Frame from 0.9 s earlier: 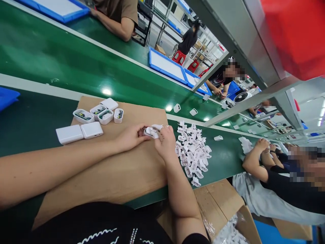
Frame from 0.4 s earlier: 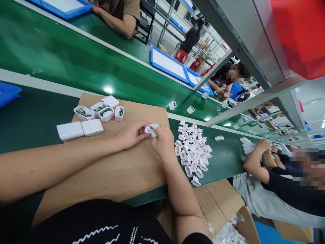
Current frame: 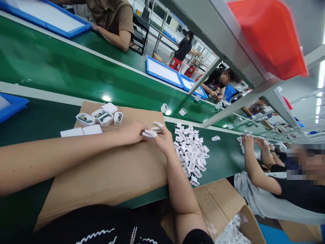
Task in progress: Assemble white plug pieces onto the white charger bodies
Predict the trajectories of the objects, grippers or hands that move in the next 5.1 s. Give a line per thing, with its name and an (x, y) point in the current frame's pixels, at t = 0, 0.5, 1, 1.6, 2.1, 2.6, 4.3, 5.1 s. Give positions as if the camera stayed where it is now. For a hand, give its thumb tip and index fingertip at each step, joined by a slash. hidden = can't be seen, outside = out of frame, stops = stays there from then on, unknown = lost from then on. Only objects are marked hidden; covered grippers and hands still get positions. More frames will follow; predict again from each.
white charger body: (148, 134) (136, 94) (2, 54) stops
white charger body: (164, 108) (164, 108) (154, 104) (156, 133) (150, 126) (147, 126) (109, 87) (93, 79)
white charger body: (183, 112) (183, 112) (183, 112) (183, 112) (183, 112) (183, 112) (183, 112) (154, 133)
white plug piece: (152, 133) (137, 90) (124, 87) stops
white plug piece: hidden hidden (162, 133) (171, 131) (161, 124) (150, 123) (111, 82) (91, 72)
left hand: (148, 136)/(146, 135) (137, 101)/(132, 91) (148, 109)/(154, 106) (154, 135)/(154, 131) (153, 134)/(153, 128) (154, 134)/(153, 128) (119, 93)/(111, 70) (149, 134)/(149, 132)
right hand: (155, 130)/(155, 123) (177, 136)/(176, 131) (157, 132)/(156, 127) (161, 127)/(163, 122) (161, 129)/(162, 126) (160, 132)/(155, 125) (176, 131)/(175, 126) (166, 122)/(166, 116)

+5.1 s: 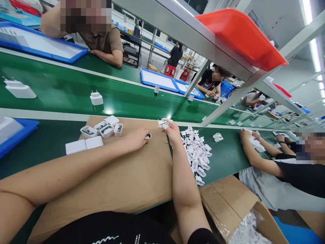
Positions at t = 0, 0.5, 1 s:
white charger body: (148, 136) (143, 132) (142, 131)
white plug piece: (164, 124) (161, 130) (158, 134)
right hand: (163, 126)/(163, 120) (157, 131)/(159, 126) (156, 134)/(155, 132)

